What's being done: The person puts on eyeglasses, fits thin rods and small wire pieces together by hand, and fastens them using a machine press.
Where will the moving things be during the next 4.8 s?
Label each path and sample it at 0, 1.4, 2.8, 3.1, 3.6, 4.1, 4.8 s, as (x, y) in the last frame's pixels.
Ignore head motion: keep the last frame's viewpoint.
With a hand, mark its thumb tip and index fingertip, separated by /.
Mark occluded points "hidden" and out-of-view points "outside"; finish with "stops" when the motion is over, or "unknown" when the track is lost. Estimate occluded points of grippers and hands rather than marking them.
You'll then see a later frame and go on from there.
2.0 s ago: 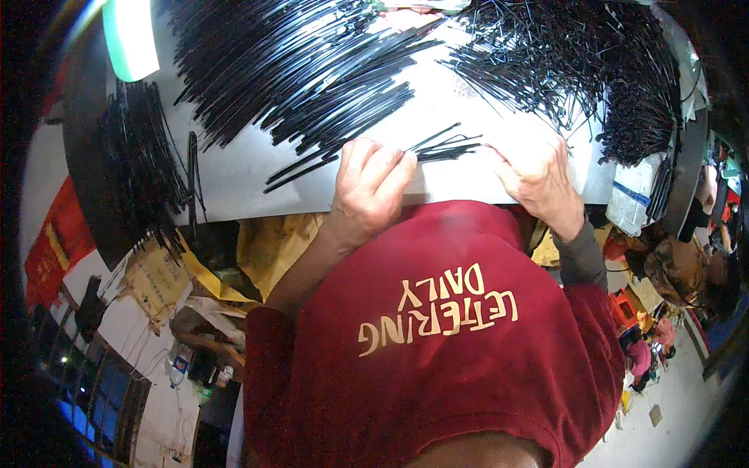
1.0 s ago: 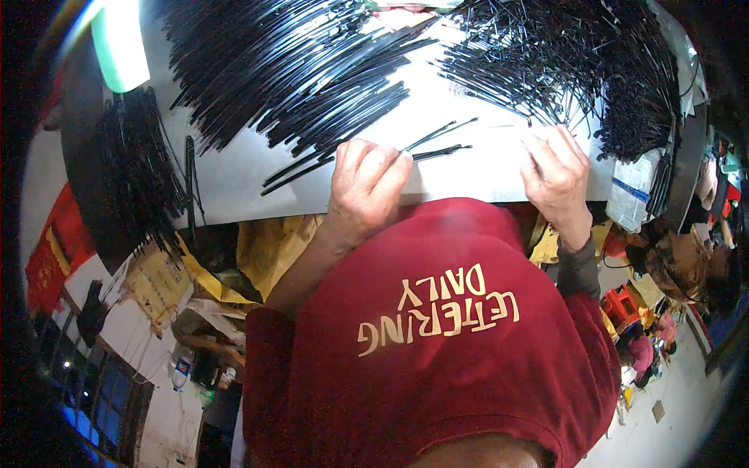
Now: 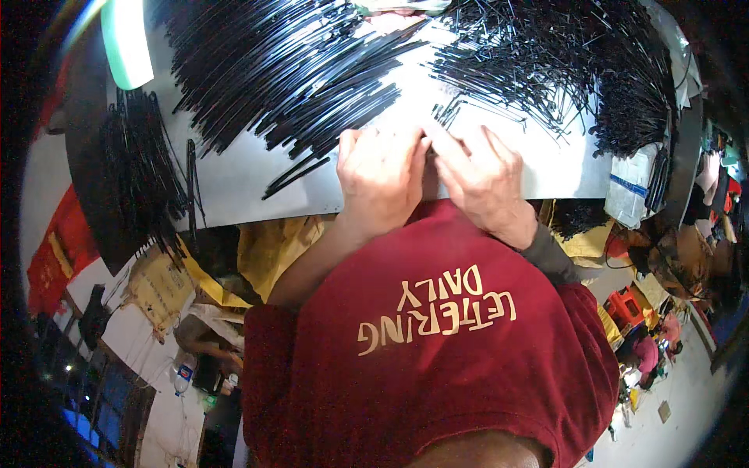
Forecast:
black folding rod assembly: (428, 131) (312, 171) (401, 18) (407, 5) outside outside (178, 224)
left hand: (422, 144)/(422, 132) (310, 179)/(305, 175) (402, 37)/(401, 11) (401, 24)/outside (403, 19)/outside (404, 27)/outside (214, 146)/(202, 136)
right hand: (442, 163)/(436, 137) (528, 96)/(525, 84) (432, 37)/(426, 24) (434, 23)/(428, 18) (437, 11)/(429, 4) (438, 11)/(427, 7) (421, 65)/(404, 87)

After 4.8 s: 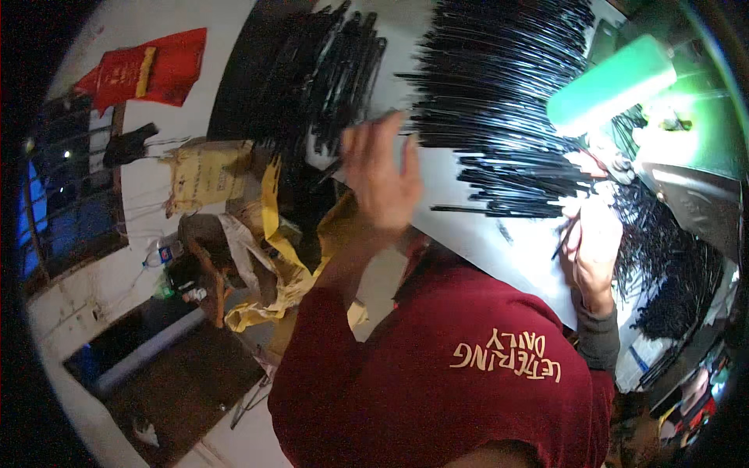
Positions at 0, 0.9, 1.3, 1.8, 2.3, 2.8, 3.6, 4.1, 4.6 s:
black folding rod assembly: hidden hidden hidden hidden hidden (502, 127) (604, 160) (614, 160) (616, 158)
short black rod: (565, 234) (550, 247) (551, 246) (546, 252) (558, 252) (549, 256) (604, 204) (613, 200) (615, 196)
left hand: (423, 140)/(418, 123) (338, 74)/(328, 67) (241, 169)/(249, 157) (237, 171)/(251, 155) (527, 130)/(531, 118) (542, 112)/(553, 102) (582, 164)/(610, 152) (590, 167)/(614, 155) (589, 171)/(611, 153)
right hand: (587, 208)/(568, 213) (563, 222)/(547, 228) (566, 221)/(549, 226) (562, 223)/(546, 226) (571, 247)/(574, 235) (561, 264)/(564, 249) (601, 191)/(605, 179) (611, 186)/(612, 170) (610, 181)/(614, 170)

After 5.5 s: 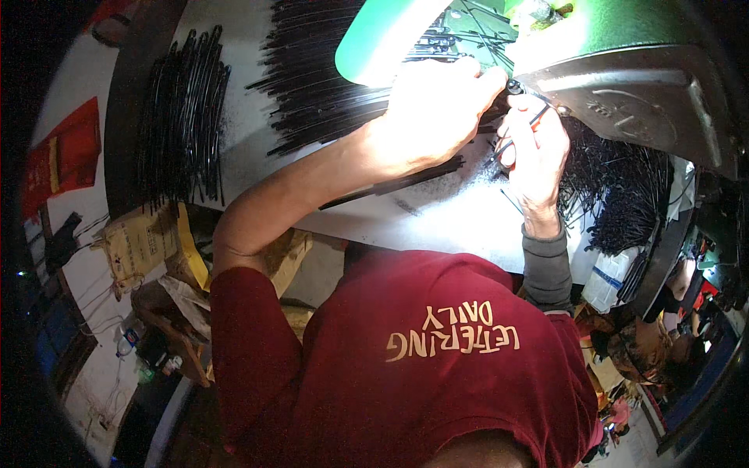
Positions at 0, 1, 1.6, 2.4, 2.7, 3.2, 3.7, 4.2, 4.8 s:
black folding rod assembly: (508, 87) (509, 88) (458, 120) (486, 72) (485, 70) (490, 75) (482, 81) (480, 80) (496, 75)
short black rod: (524, 126) (519, 129) (489, 130) (529, 109) (526, 107) (533, 110) (524, 108) (525, 104) (542, 104)
left hand: (480, 104)/(498, 84) (473, 102)/(498, 82) (452, 136)/(441, 164) (473, 69)/(485, 67) (461, 65)/(472, 60) (462, 76)/(476, 63) (454, 70)/(469, 71) (459, 74)/(471, 72) (478, 70)/(485, 67)
right hand: (514, 114)/(511, 103) (515, 115)/(507, 111) (494, 137)/(478, 117) (567, 127)/(552, 114) (568, 131)/(546, 104) (569, 129)/(544, 115) (559, 125)/(537, 121) (559, 124)/(535, 113) (571, 126)/(548, 104)

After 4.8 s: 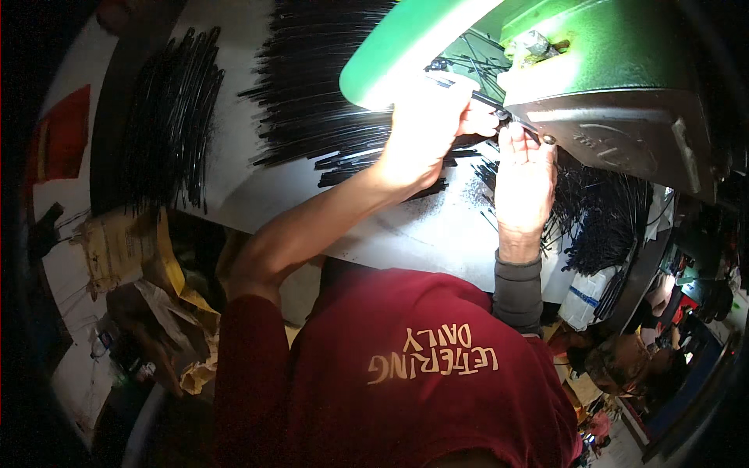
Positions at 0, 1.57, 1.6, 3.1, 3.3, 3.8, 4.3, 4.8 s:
black folding rod assembly: (482, 99) (471, 104) (472, 108) (432, 187) (427, 190) (435, 183) (429, 185) (446, 176)
thin black wire: hidden hidden hidden (494, 223) (489, 223) (494, 224) (497, 224) (436, 229)
left hand: (466, 94)/(473, 92) (435, 92)/(450, 95) (437, 95)/(452, 99) (481, 137)/(481, 127) (479, 140)/(482, 121) (494, 131)/(495, 114) (493, 135)/(493, 116) (501, 129)/(498, 107)
right hand: (552, 151)/(531, 129) (524, 151)/(503, 140) (523, 167)/(501, 156) (499, 141)/(490, 137) (497, 137)/(487, 135) (508, 134)/(496, 133) (495, 144)/(478, 158) (467, 177)/(448, 188)

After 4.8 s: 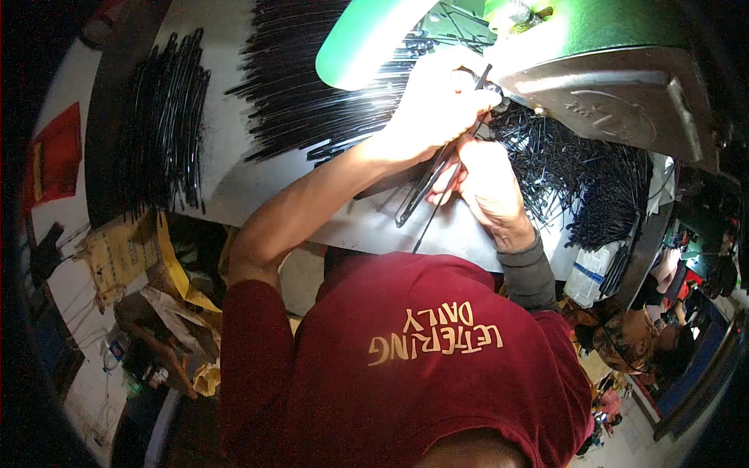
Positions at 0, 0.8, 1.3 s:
black folding rod assembly: (442, 157) (412, 178) hidden
left hand: (495, 107)/(491, 85) (466, 95)/(461, 95) (282, 129)/(269, 109)
right hand: (464, 157)/(445, 169) (430, 179)/(419, 195) (506, 193)/(509, 182)

